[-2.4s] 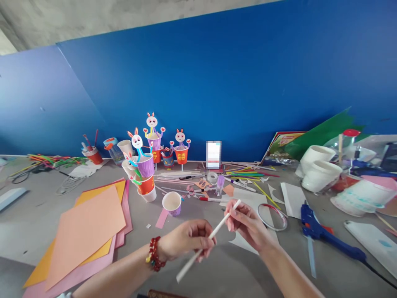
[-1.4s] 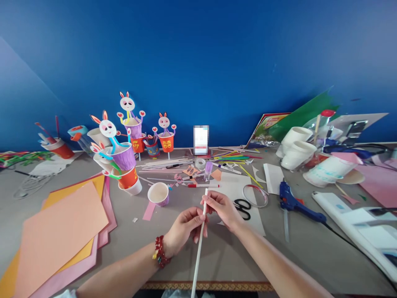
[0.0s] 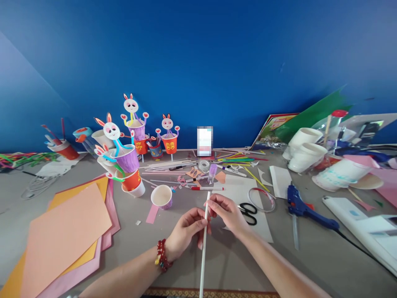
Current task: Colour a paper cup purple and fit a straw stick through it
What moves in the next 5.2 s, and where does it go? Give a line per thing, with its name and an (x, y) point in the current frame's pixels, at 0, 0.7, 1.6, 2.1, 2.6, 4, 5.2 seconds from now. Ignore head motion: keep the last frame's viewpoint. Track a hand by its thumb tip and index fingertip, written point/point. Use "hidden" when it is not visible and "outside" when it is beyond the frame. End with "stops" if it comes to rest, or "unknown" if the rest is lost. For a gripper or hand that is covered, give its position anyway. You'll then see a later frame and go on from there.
white straw stick: (205, 243) (200, 245) (203, 245) (202, 243) (201, 242) (202, 237) (199, 237)
left hand: (207, 218)/(206, 220) (203, 210)/(204, 216) (203, 210)/(203, 217) (205, 214)/(204, 217) stops
right hand: (208, 200)/(207, 207) (204, 204)/(207, 211) (203, 206)/(203, 211) (203, 207)/(205, 212) (204, 205)/(207, 210) (205, 203)/(208, 209) (206, 200)/(205, 204)

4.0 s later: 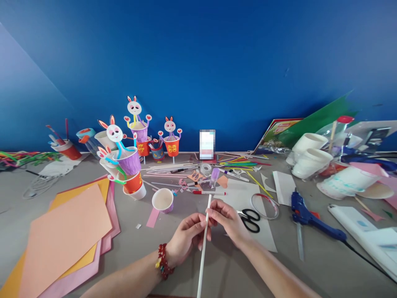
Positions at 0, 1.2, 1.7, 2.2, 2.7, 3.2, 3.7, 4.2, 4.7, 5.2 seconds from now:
white straw stick: (204, 245) (200, 244) (204, 238) (206, 235) (206, 232) (208, 228) (206, 234) (200, 231) (190, 234) (192, 228)
left hand: (206, 219)/(209, 226) (207, 219)/(206, 224) (210, 222)/(207, 227) (208, 221)/(211, 221) (209, 218)/(209, 223) (214, 213)/(212, 218) (211, 212)/(214, 223) (202, 208)/(204, 212) (199, 206)/(196, 218) (202, 208)/(198, 218)
right hand: (207, 209)/(210, 215) (208, 206)/(206, 210) (210, 205)/(210, 211) (209, 203)/(209, 205) (208, 205)/(208, 210) (212, 202)/(212, 206) (213, 201)/(210, 204) (220, 195)/(217, 200) (248, 159)/(244, 159) (232, 165)/(232, 161)

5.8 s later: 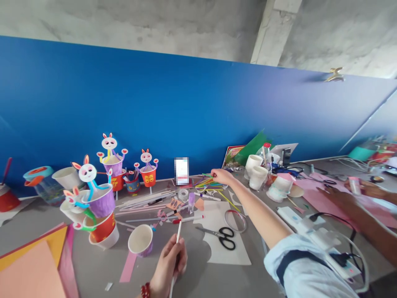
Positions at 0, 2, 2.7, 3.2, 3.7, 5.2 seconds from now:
white straw stick: (176, 257) hidden (214, 208) (174, 275) (163, 287) (168, 293)
pair of green straws: hidden (221, 179) (241, 189) (205, 226) (203, 229) (191, 235)
right hand: (211, 179)/(210, 175) (219, 176)/(220, 174) (243, 184)/(242, 180) (213, 211)/(209, 211) (204, 211)/(202, 217) (196, 223)/(191, 234)

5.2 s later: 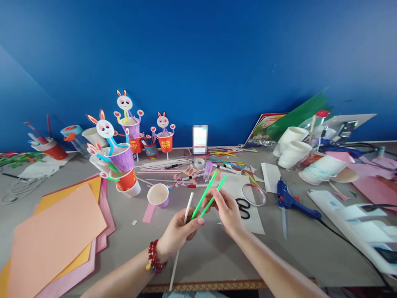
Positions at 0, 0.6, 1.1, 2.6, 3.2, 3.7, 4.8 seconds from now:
pair of green straws: (205, 199) (208, 200) (208, 200) (198, 206) (198, 199) (203, 203) (205, 206)
left hand: (204, 218)/(200, 222) (202, 217)/(195, 225) (202, 218)/(196, 228) (192, 207)/(206, 228) (194, 210)/(199, 228) (199, 215)/(205, 234) (199, 213)/(206, 235)
right hand: (213, 189)/(206, 198) (223, 180)/(216, 192) (227, 178)/(220, 189) (203, 211)/(199, 215) (210, 207)/(211, 209) (201, 201)/(199, 200) (209, 192)/(206, 194)

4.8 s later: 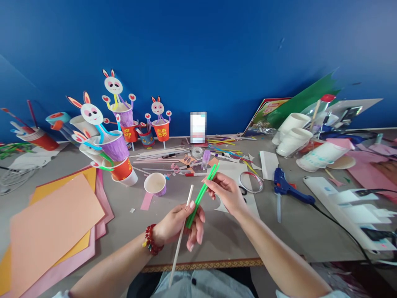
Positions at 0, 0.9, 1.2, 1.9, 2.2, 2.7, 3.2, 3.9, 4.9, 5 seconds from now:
white straw stick: (182, 233) (181, 232) (180, 235) (182, 233) (183, 232) (182, 232) (182, 232) (182, 233) (188, 225) (190, 222)
pair of green straws: (202, 195) (204, 196) (202, 197) (210, 193) (211, 191) (209, 192) (208, 192) (209, 192) (200, 204) (201, 204)
left hand: (196, 201)/(203, 221) (202, 209)/(201, 223) (203, 211)/(202, 226) (202, 209)/(207, 223) (202, 209)/(207, 223) (200, 207)/(212, 216) (200, 207)/(212, 217) (201, 209)/(208, 223) (206, 190)/(208, 201) (208, 189)/(211, 199)
right hand: (206, 181)/(204, 183) (213, 173)/(207, 179) (213, 172)/(206, 178) (223, 168)/(218, 172) (224, 167)/(219, 173) (215, 172)/(212, 176) (214, 172)/(210, 176) (216, 171)/(211, 177) (208, 182)/(205, 188) (210, 182)/(206, 189)

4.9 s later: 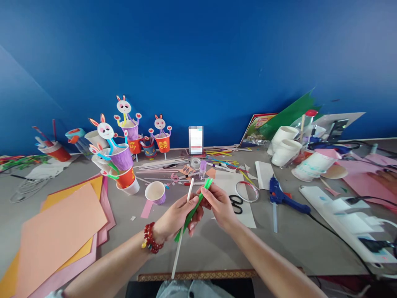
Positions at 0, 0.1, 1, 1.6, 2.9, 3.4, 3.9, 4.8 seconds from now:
white straw stick: (182, 228) (184, 224) (174, 229) (169, 237) (172, 236) (173, 236) stops
pair of green straws: (194, 209) (194, 208) (185, 217) (181, 219) (186, 223) (185, 224) (186, 226) (185, 229)
black-handled scissors: (234, 203) (234, 203) (234, 203) (228, 201) (215, 225) stops
left hand: (199, 195)/(202, 206) (201, 193)/(204, 204) (196, 201)/(197, 210) (191, 204)/(192, 215) (196, 209)/(201, 216) (196, 209)/(202, 215) (197, 211)/(202, 219) (198, 214)/(205, 222)
right hand: (201, 188)/(199, 194) (202, 188)/(200, 195) (226, 175)/(216, 179) (238, 206)/(235, 202) (211, 230)/(223, 236) (211, 233)/(225, 236) (210, 234)/(226, 236) (211, 237)/(225, 236)

